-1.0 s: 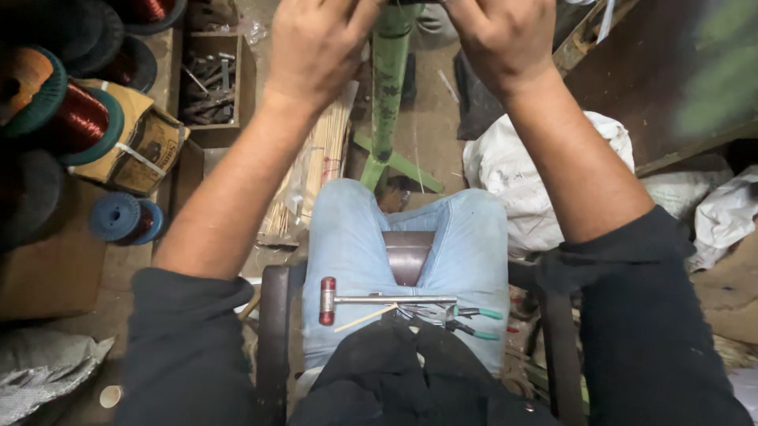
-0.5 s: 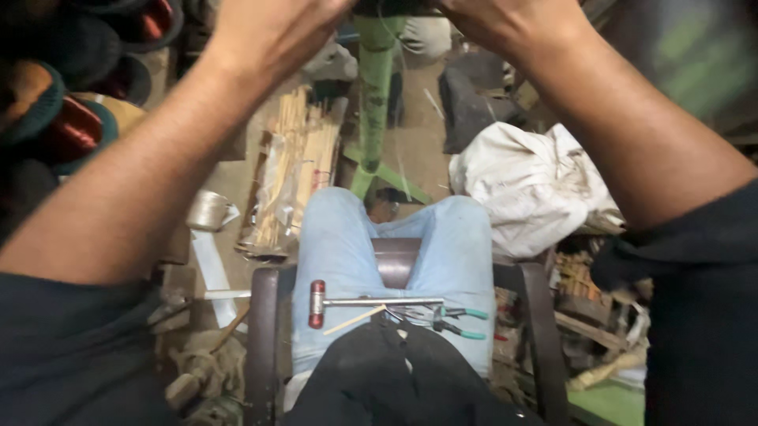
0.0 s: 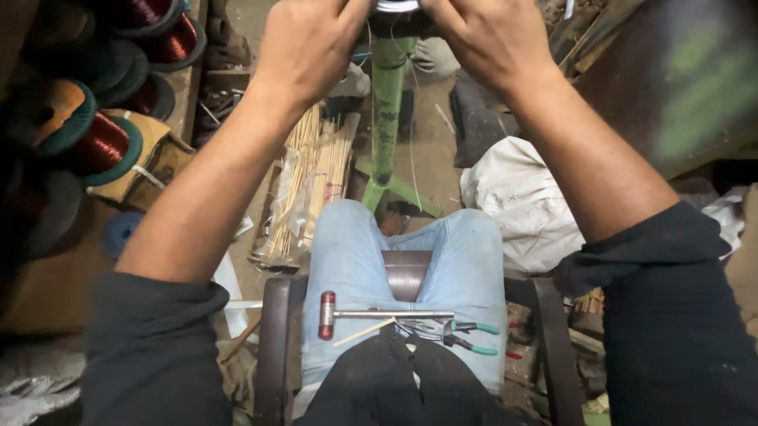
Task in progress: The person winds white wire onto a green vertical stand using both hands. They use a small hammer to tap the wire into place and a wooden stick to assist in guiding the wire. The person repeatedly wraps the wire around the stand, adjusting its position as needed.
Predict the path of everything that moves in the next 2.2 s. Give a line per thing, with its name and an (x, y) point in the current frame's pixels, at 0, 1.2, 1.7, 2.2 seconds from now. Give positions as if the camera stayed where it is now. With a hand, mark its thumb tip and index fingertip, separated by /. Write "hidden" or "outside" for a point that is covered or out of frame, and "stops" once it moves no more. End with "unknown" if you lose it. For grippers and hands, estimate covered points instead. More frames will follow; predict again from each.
left hand: (344, 22)/(363, 0) (351, 11)/outside (356, 10)/outside (348, 27)/outside
right hand: (444, 14)/(433, 0) (451, 16)/outside (440, 15)/outside (440, 29)/outside

